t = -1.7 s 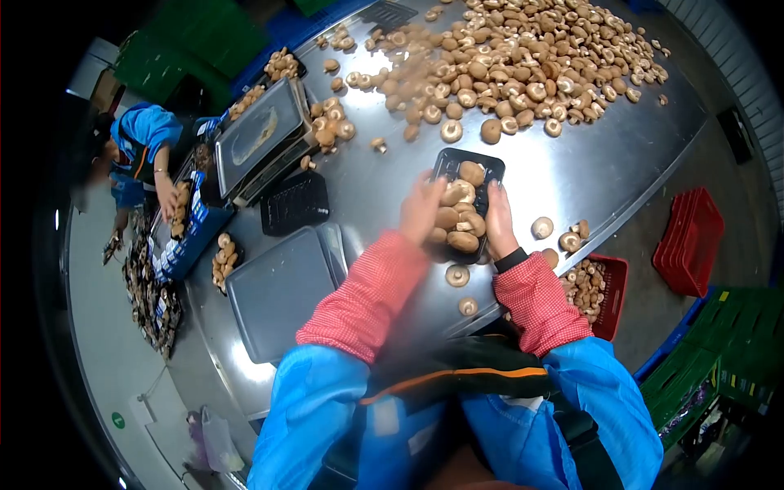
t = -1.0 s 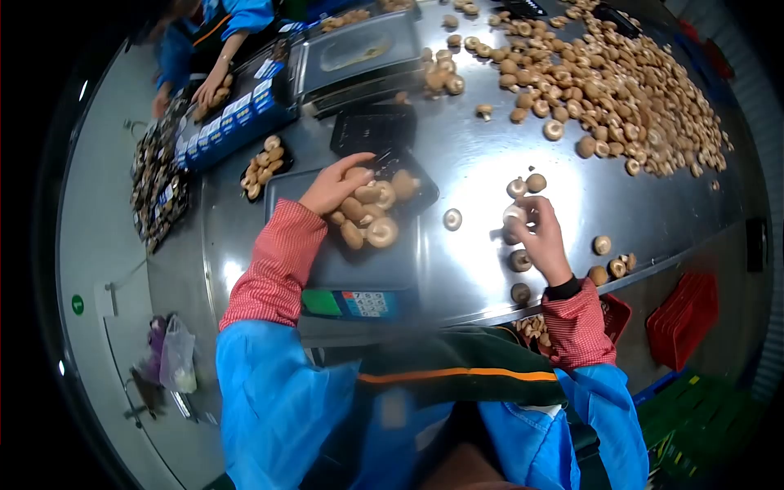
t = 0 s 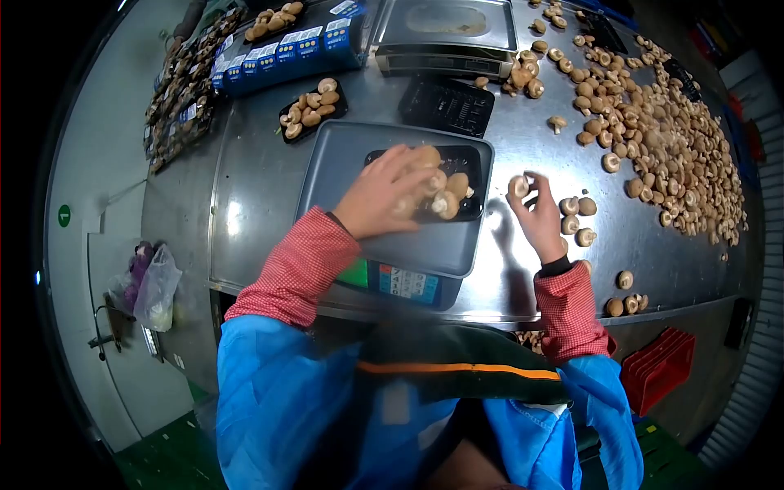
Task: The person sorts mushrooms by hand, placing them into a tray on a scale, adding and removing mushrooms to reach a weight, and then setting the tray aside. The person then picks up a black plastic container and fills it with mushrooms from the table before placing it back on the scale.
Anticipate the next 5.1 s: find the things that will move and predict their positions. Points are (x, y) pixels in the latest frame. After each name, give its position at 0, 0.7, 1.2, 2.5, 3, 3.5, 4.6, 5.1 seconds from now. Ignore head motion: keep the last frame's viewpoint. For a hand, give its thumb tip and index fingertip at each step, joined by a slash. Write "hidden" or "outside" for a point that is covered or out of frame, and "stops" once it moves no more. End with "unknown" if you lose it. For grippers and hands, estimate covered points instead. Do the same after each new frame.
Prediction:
black plastic tray of mushrooms: (426, 184) (426, 184) (426, 184) (350, 84) (304, 26) (326, 6) hidden hidden
black plastic tray: (447, 107) (447, 107) (447, 107) (456, 103) (448, 107) (459, 126) (584, 292) (575, 334)
left hand: (414, 226)/(433, 168) (382, 185)/(343, 128) (346, 202)/(342, 188) (315, 128)/(313, 113) (282, 54)/(283, 56) (424, 81)/(430, 82) (593, 312)/(591, 310) (543, 360)/(572, 337)
right hand: (509, 194)/(525, 177) (536, 225)/(545, 215) (554, 245)/(563, 231) (455, 129)/(461, 124) (457, 128)/(458, 127) (485, 165)/(490, 161) (620, 309)/(618, 295) (600, 366)/(603, 359)

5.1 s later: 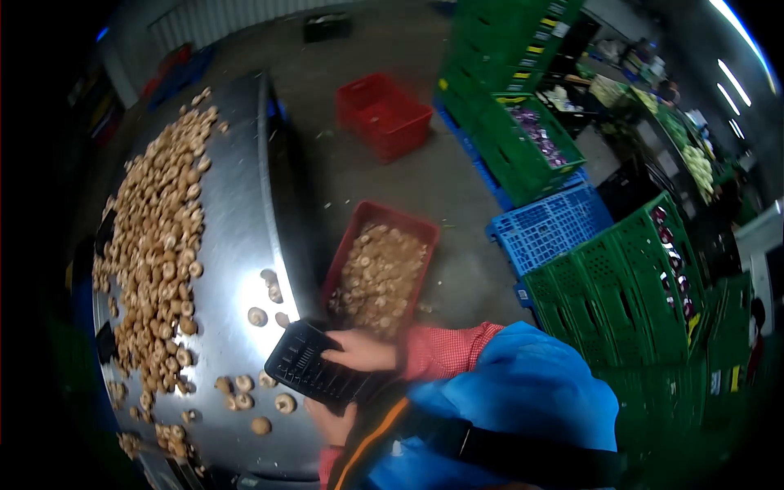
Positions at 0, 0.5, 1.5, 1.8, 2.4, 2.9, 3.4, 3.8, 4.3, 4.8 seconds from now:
black plastic tray: (321, 365) (326, 374) (282, 306) (227, 212) (185, 233) (187, 255) (191, 311) (209, 452) outside outside
left hand: (355, 402)/(320, 381) (353, 397)/(330, 390) (281, 413)/(264, 408) (219, 344)/(200, 343) (191, 293)/(158, 293) (191, 269)/(172, 257) (179, 337)/(177, 347) (198, 453)/(194, 451) outside outside
right hand: (325, 354)/(319, 345) (338, 358)/(336, 347) (294, 289)/(288, 281) (237, 198)/(238, 192) (190, 231)/(186, 226) (189, 247)/(190, 254) (197, 285)/(198, 295) (217, 429)/(217, 423) (240, 449)/(230, 442) (221, 458)/(215, 451)

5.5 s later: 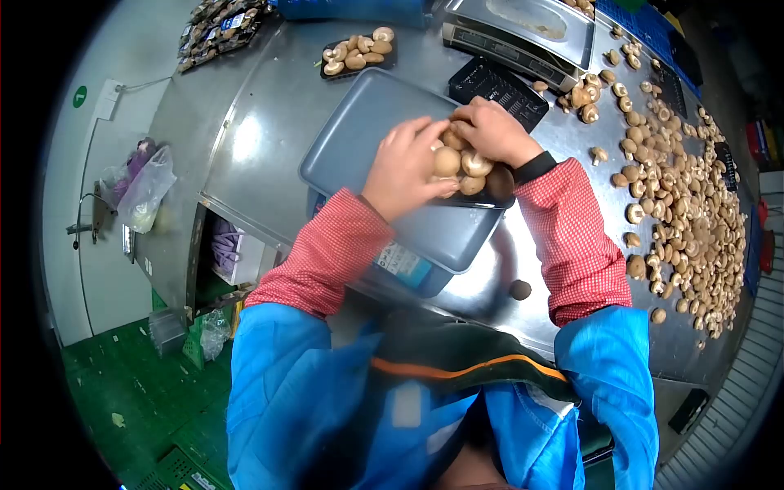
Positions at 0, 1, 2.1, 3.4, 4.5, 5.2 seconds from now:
brown mushroom: hidden hidden (416, 271) (476, 303) (476, 316) (576, 389)
left hand: (448, 183)/(442, 121) (419, 194)/(393, 180) (410, 283)/(406, 263) (462, 292)/(474, 276) (467, 325)/(481, 308) (569, 406)/(603, 388)
right hand: (455, 129)/(453, 122) (484, 157)/(483, 146) (475, 234)/(488, 202) (491, 335)/(486, 314) (459, 184)/(457, 158) (593, 393)/(582, 377)

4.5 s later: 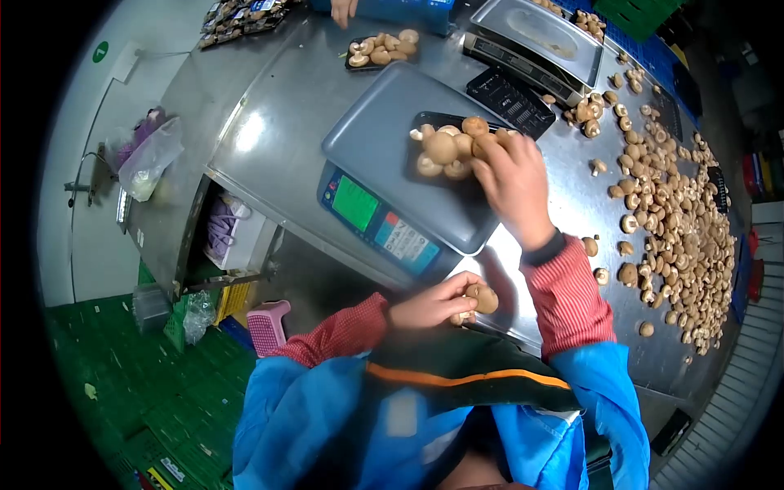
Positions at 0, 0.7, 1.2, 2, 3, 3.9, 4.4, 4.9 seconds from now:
brown mushroom: (483, 298) (570, 388) hidden hidden hidden hidden hidden hidden
brown mushroom: hidden hidden hidden hidden (543, 392) (549, 387) (544, 356) (537, 318)
left hand: (475, 306)/(487, 291) (567, 401)/(600, 383) (543, 384)/(556, 375) (519, 378)/(530, 373) (510, 390)/(510, 382) (535, 401)/(532, 394) (518, 361)/(514, 356) (488, 325)/(478, 327)
right hand: (481, 164)/(482, 140) (587, 393)/(576, 376) (582, 389)/(583, 385) (582, 360)/(586, 351) (556, 396)/(553, 385) (558, 389)/(555, 376) (578, 392)/(574, 386) (549, 314)/(535, 305)

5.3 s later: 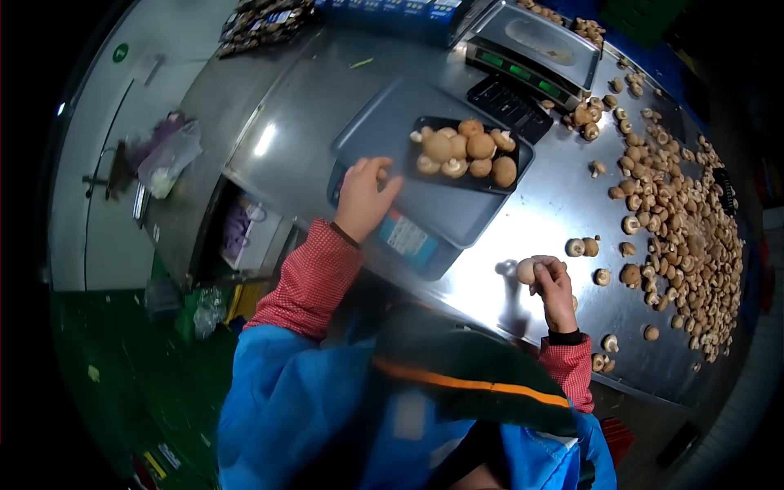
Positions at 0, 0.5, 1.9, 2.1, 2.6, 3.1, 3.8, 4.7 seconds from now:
black plastic tray: (464, 156) (462, 150) outside outside hidden hidden hidden hidden
black plastic tray: (510, 109) (510, 109) (523, 90) (546, 123) (639, 328) (660, 329) (647, 296) (572, 257)
left hand: (396, 180)/(388, 164) (407, 156)/(406, 149) (458, 29)/(464, 45) (529, 83)/(534, 83) (631, 245)/(631, 220) (617, 241)/(642, 206) (643, 311)/(668, 272) (589, 232)/(589, 219)
right hand: (539, 264)/(533, 258) (539, 271)/(545, 263) (538, 117)/(543, 118) (521, 167)/(535, 166) (656, 336)/(658, 336) (672, 327)/(677, 324) (660, 305)/(652, 295) (597, 343)/(612, 340)

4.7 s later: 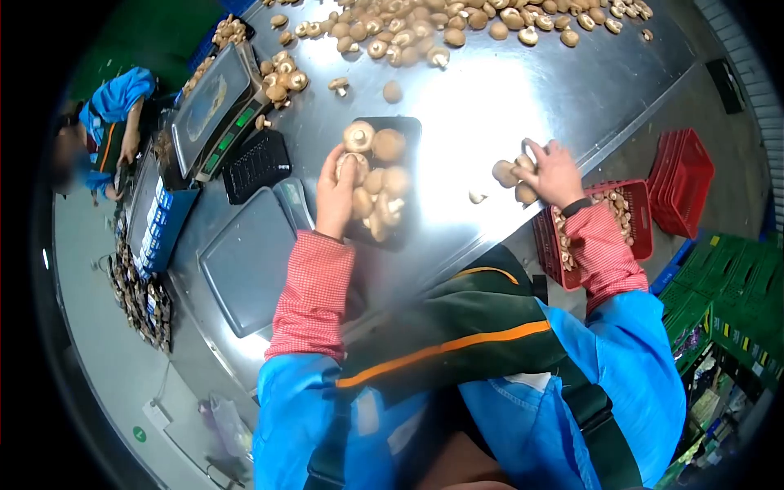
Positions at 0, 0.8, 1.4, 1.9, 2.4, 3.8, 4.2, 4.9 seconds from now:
black plastic tray: (380, 181) (261, 251) (257, 259) (257, 259) (257, 259) (257, 259) (247, 264) (152, 208)
brown mushroom: hidden hidden hidden (340, 206) (222, 286) (222, 286) (214, 278) hidden
left hand: (352, 158)/(348, 145) (238, 235)/(237, 219) (210, 288)/(212, 274) (218, 319)/(216, 307) (267, 283)/(224, 263) (256, 309)/(249, 308) (244, 305)/(234, 294) (159, 239)/(157, 237)
right hand: (517, 171)/(530, 145) (249, 230)/(247, 220) (339, 201)/(332, 181) (353, 192)/(358, 184) (232, 258)/(227, 250) (261, 200)/(257, 194) (242, 175)/(245, 170) (261, 185)/(260, 182)

